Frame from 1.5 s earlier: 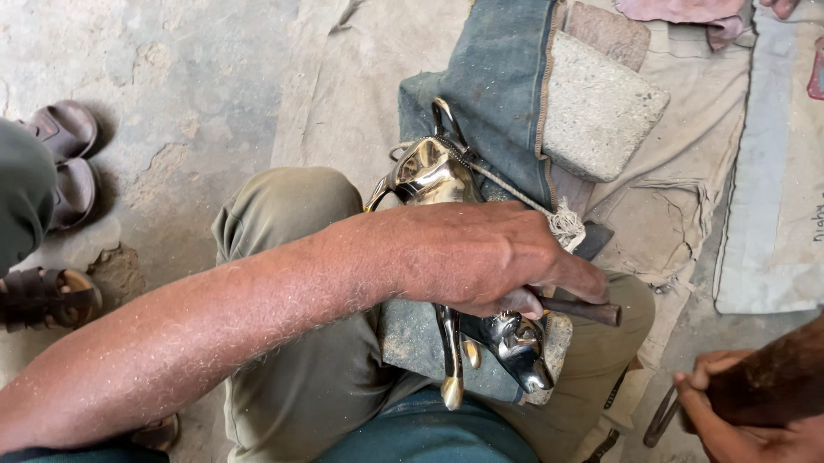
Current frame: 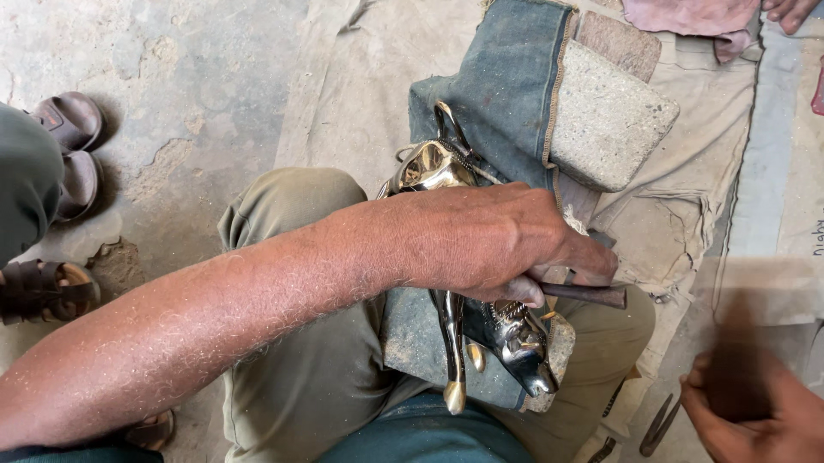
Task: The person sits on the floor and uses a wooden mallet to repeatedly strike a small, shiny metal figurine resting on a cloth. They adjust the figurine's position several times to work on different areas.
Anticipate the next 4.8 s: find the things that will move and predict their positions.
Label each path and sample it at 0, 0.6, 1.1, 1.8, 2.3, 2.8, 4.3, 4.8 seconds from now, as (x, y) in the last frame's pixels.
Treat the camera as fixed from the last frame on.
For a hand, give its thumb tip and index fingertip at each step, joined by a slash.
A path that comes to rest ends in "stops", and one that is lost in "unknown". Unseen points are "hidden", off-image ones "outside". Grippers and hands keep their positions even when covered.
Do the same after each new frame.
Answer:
shiny metal animal figurine: (466, 264) (466, 264) (466, 264) (471, 249) (451, 275) (450, 276) (441, 304) (441, 304)
wooden stick mallet: (742, 347) (778, 375) (735, 318) hidden hidden hidden outside (813, 208)
dark metal punch: (583, 293) (585, 288) (575, 269) hidden hidden hidden (494, 259) (495, 266)
left hand: (535, 314)/(613, 271) (545, 311)/(621, 268) (544, 287)/(610, 240) (380, 206)/(391, 197) (433, 179)/(455, 154) (484, 166)/(484, 153) (476, 309)/(489, 249) (477, 309)/(489, 251)
right hand: (681, 383)/(702, 367) (685, 372)/(708, 364) (673, 390)/(689, 365) (498, 362)/(549, 297) (433, 390)/(476, 344) (589, 356)/(608, 345) (762, 319)/(807, 289) (757, 330)/(792, 303)

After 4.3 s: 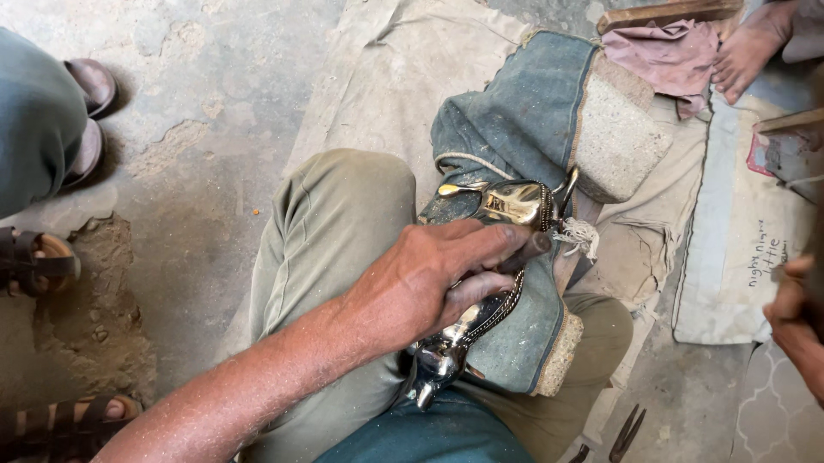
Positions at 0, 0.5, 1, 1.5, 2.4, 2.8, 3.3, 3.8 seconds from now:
shiny metal animal figurine: (487, 280) (487, 280) (487, 280) (487, 280) (487, 280) (478, 274) (487, 279) (470, 267)
wooden stick mallet: (816, 264) (761, 239) (753, 282) (750, 275) (717, 339) (617, 303) (578, 323) (728, 112)
dark metal punch: (532, 247) (532, 252) (522, 262) (517, 266) (453, 222) (469, 243) (440, 252) (416, 259)
left hand: (511, 291)/(528, 238) (511, 292)/(529, 239) (505, 297)/(518, 243) (501, 299)/(514, 248) (454, 264)/(453, 220) (438, 273)/(439, 266) (456, 316)/(465, 284) (417, 281)/(412, 265)
right hand: (722, 331)/(757, 304) (717, 340)/(745, 316) (720, 339)/(743, 317) (719, 335)/(739, 314) (601, 313)/(637, 300) (507, 365)/(525, 331) (489, 376)/(510, 327) (617, 206)/(649, 189)

